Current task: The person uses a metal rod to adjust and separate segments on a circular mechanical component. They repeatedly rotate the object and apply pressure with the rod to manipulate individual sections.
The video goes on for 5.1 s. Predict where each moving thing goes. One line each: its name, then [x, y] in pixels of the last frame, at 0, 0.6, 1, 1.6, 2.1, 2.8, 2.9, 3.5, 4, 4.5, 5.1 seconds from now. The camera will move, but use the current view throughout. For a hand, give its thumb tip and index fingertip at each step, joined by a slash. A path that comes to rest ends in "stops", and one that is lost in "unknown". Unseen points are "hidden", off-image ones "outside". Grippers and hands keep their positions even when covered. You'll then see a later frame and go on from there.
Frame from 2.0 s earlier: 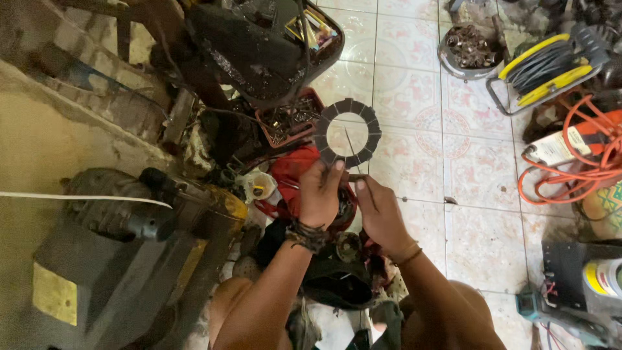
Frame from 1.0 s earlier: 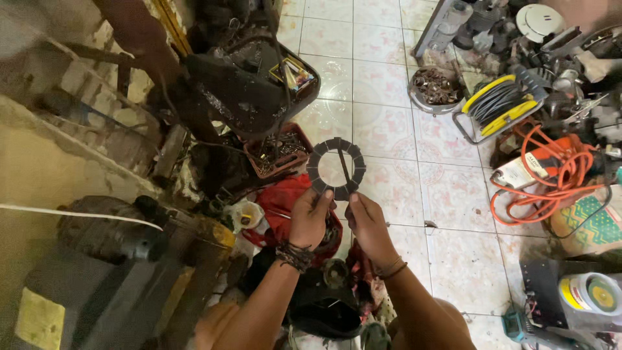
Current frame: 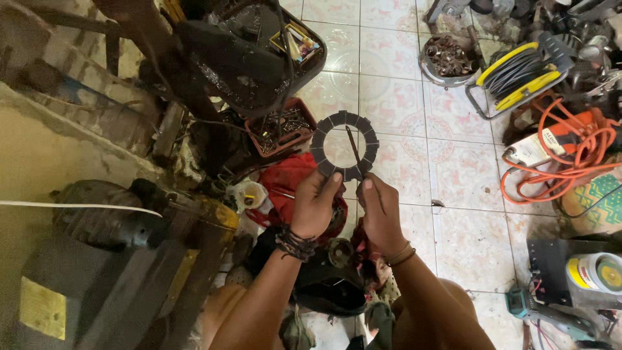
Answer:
dark segmented clutch plate ring: [345, 145] [336, 137] [337, 136] [335, 136] [332, 135] [335, 137] [340, 140] [331, 135] [332, 136] [337, 139] [328, 135]
thin metal hacksaw blade: [363, 170] [353, 173] [349, 175] [348, 176] stops
left hand: [338, 166]/[346, 183] [330, 161]/[339, 174] [324, 173]/[330, 186] [323, 172]/[329, 188] [325, 160]/[332, 177] [324, 168]/[330, 183] [327, 172]/[332, 188] [323, 163]/[324, 188] [319, 169]/[326, 185] [323, 172]/[328, 187] [317, 168]/[325, 180]
right hand: [373, 178]/[361, 201] [363, 180]/[342, 194] [360, 182]/[353, 207] [359, 184]/[352, 207] [357, 185]/[350, 208] [359, 185]/[353, 208] [360, 183]/[354, 208] [357, 184]/[352, 209] [360, 183]/[348, 206] [359, 182]/[349, 206] [356, 186]/[347, 206]

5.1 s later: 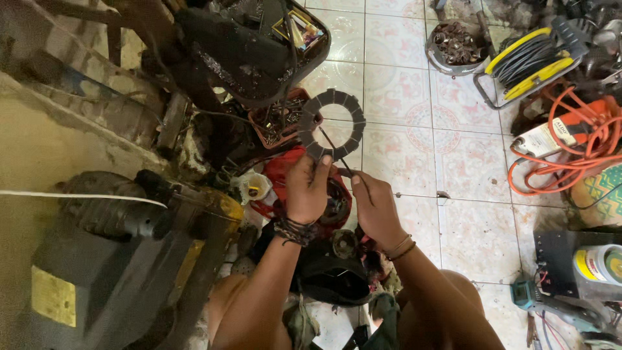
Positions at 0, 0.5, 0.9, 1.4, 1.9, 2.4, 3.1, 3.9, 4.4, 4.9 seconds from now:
dark segmented clutch plate ring: [331, 124] [320, 121] [323, 121] [323, 122] [333, 125] [328, 123] [341, 130] [320, 123] [313, 118] [331, 125]
left hand: [320, 159]/[329, 171] [314, 153]/[326, 160] [316, 146]/[328, 152] [316, 153]/[329, 158] [322, 162]/[330, 163] [320, 154]/[329, 168] [329, 164]/[335, 176] [315, 155]/[324, 164] [306, 145]/[319, 154] [323, 158]/[329, 166]
right hand: [360, 177]/[351, 197] [365, 171]/[348, 194] [357, 176]/[355, 201] [359, 178]/[343, 189] [359, 173]/[339, 178] [361, 175]/[340, 176] [362, 173]/[350, 193] [358, 180]/[341, 180] [355, 180]/[341, 179] [358, 176]/[346, 188]

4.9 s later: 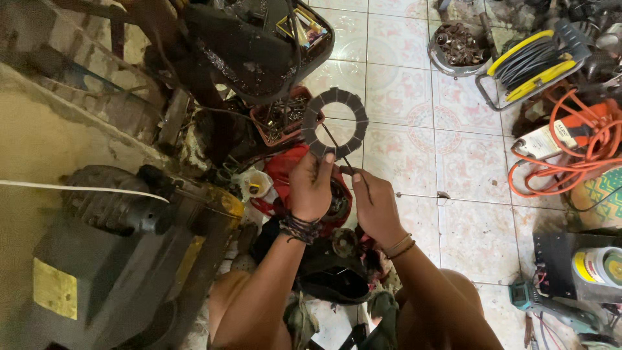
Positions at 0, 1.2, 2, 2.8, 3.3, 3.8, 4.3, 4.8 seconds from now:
dark segmented clutch plate ring: [334, 123] [324, 123] [326, 122] [330, 124] [316, 116] [317, 117] [338, 126] [337, 128]
left hand: [326, 157]/[332, 165] [318, 155]/[326, 168] [319, 156]/[329, 157] [323, 159]/[327, 171] [311, 147]/[324, 156] [310, 151]/[322, 163] [330, 161]/[336, 169] [328, 160]/[333, 165]

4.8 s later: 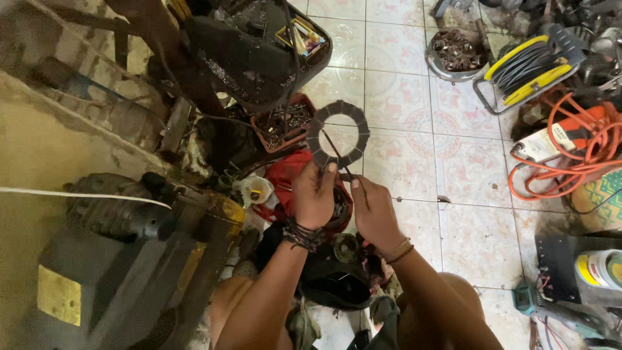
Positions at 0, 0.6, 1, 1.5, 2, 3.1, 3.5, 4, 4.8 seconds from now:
dark segmented clutch plate ring: [338, 134] [335, 133] [362, 144] [341, 135] [329, 132] [334, 135] [342, 136] [338, 135] [317, 129]
thin metal hacksaw blade: [348, 171] [386, 160] [396, 170] [379, 165] [346, 181] [368, 170] [351, 178] [353, 170] [348, 174]
left hand: [329, 166]/[334, 171] [326, 163]/[336, 175] [347, 165]/[357, 170] [325, 157]/[334, 175] [317, 163]/[328, 160] [320, 156]/[332, 153] [329, 161]/[338, 167] [328, 161]/[337, 158] [310, 159]/[318, 161]
right hand: [357, 182]/[348, 195] [387, 165]/[364, 165] [386, 167]/[379, 177] [389, 168]/[365, 164] [356, 186]/[342, 188] [376, 171]/[353, 172] [364, 179]/[347, 190] [363, 179]/[348, 196] [358, 182]/[343, 189]

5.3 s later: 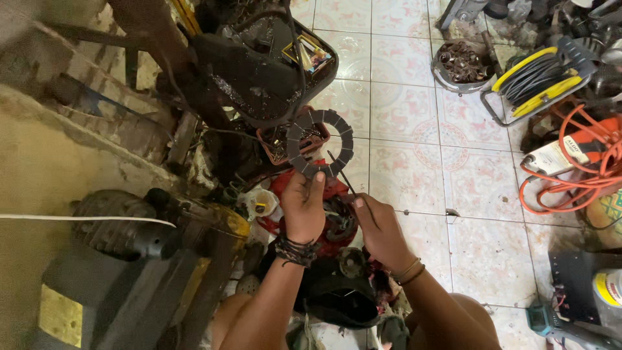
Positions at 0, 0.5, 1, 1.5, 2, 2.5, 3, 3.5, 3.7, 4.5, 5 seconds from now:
dark segmented clutch plate ring: [320, 143] [341, 152] [300, 137] [363, 163] [367, 159] [350, 150] [349, 149] [343, 146] [343, 146] [352, 151] [332, 144]
thin metal hacksaw blade: [353, 191] [356, 185] [369, 181] [397, 184] [401, 182] [375, 187] [360, 188] [356, 192] [355, 191] [355, 188] [350, 195]
left hand: [314, 174]/[323, 174] [332, 178]/[334, 199] [295, 166]/[305, 182] [354, 175]/[345, 202] [360, 182]/[358, 201] [339, 173]/[347, 192] [334, 181]/[346, 192] [333, 176]/[341, 195] [331, 181]/[336, 199] [339, 182]/[343, 200] [325, 180]/[333, 177]
right hand: [364, 196]/[351, 216] [366, 193]/[355, 217] [376, 191]/[357, 190] [383, 188]/[373, 194] [386, 183]/[380, 194] [382, 185]/[361, 208] [373, 191]/[360, 220] [364, 196]/[361, 225] [366, 195]/[361, 225] [367, 195]/[354, 220] [365, 202]/[346, 206]

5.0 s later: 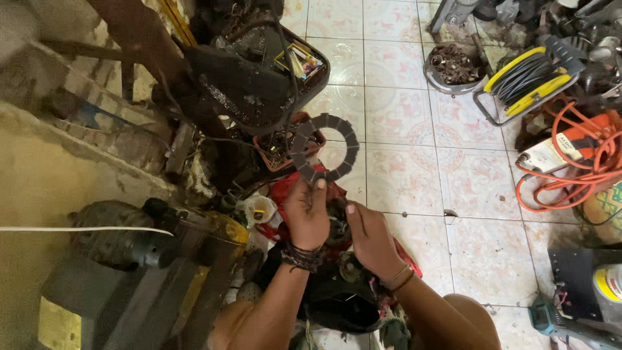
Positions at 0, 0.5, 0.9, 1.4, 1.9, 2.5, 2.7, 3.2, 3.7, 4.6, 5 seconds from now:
dark segmented clutch plate ring: [324, 148] [315, 148] [331, 151] [331, 153] [333, 153] [340, 152] [331, 155] [349, 163] [338, 155] [321, 149] [325, 149]
left hand: [317, 184]/[325, 180] [310, 182]/[319, 174] [324, 185]/[331, 198] [325, 185]/[335, 195] [323, 184]/[333, 190] [328, 182]/[336, 198] [325, 186]/[330, 198] [340, 192]/[345, 186] [331, 186]/[339, 193] [317, 184]/[327, 181] [323, 184]/[331, 184]
right hand: [358, 204]/[340, 209] [354, 207]/[336, 212] [358, 203]/[346, 226] [356, 205]/[343, 221] [359, 203]/[341, 217] [358, 198]/[339, 205] [348, 209]/[352, 232] [361, 196]/[345, 217] [357, 198]/[344, 223] [354, 202]/[340, 223] [353, 204]/[338, 216]

